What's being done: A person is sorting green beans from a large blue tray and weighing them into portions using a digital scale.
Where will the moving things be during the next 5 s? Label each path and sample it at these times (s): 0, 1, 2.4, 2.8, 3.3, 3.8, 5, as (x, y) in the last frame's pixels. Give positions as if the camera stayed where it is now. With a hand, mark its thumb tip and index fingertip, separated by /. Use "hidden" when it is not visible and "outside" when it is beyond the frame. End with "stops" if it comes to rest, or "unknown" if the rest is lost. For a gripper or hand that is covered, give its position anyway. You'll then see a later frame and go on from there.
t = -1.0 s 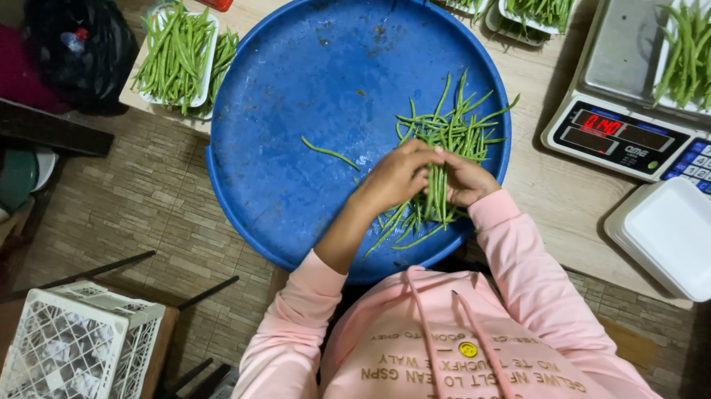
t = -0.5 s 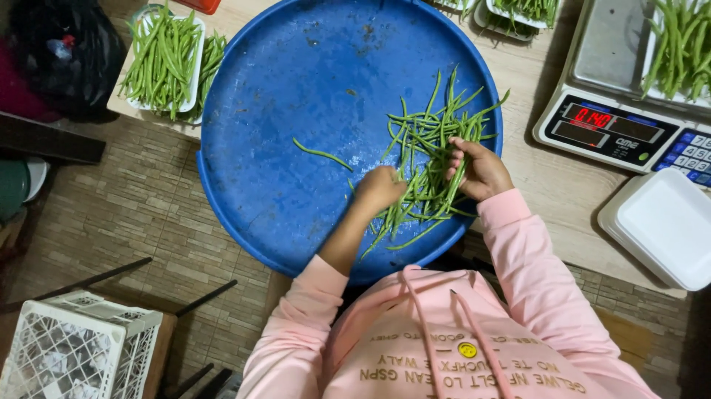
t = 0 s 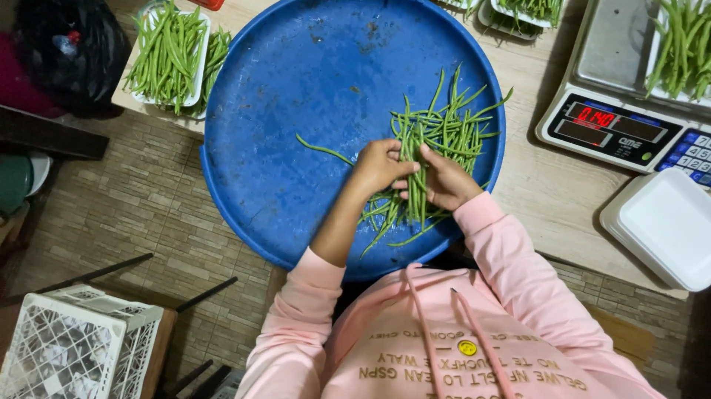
bunch of green beans: (417, 181) (444, 178) (534, 138) (553, 138) (590, 135) (630, 134) (695, 40)
single green bean: hidden hidden hidden hidden (557, 114) (546, 103) hidden
left hand: (423, 173)/(415, 155) (383, 177)/(382, 175) (486, 170)/(482, 164) (513, 171)/(507, 172) (532, 150)/(529, 161) (549, 85)/(548, 88) (707, 34)/(689, 32)
right hand: (415, 143)/(402, 157) (446, 143)/(451, 147) (571, 105)/(544, 112) (571, 114)/(558, 114) (574, 127)/(583, 116) (615, 127)/(618, 113) outside

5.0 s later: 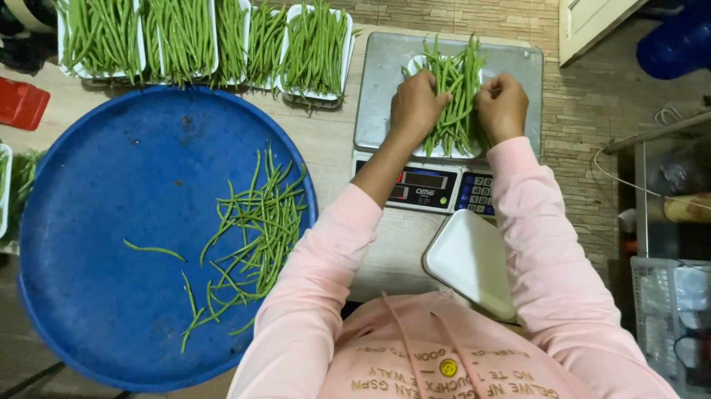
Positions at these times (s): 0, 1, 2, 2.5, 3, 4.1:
left hand: (452, 96)/(439, 95) (438, 100)/(436, 106) (328, 33)/(324, 31) (338, 48)/(331, 41) (303, 86)/(296, 77) (289, 249)/(262, 234)
right hand: (484, 94)/(482, 93) (475, 103)/(472, 99) (493, 114)/(494, 112) (480, 110)/(478, 118) (483, 112)/(476, 104) (301, 224)/(298, 218)

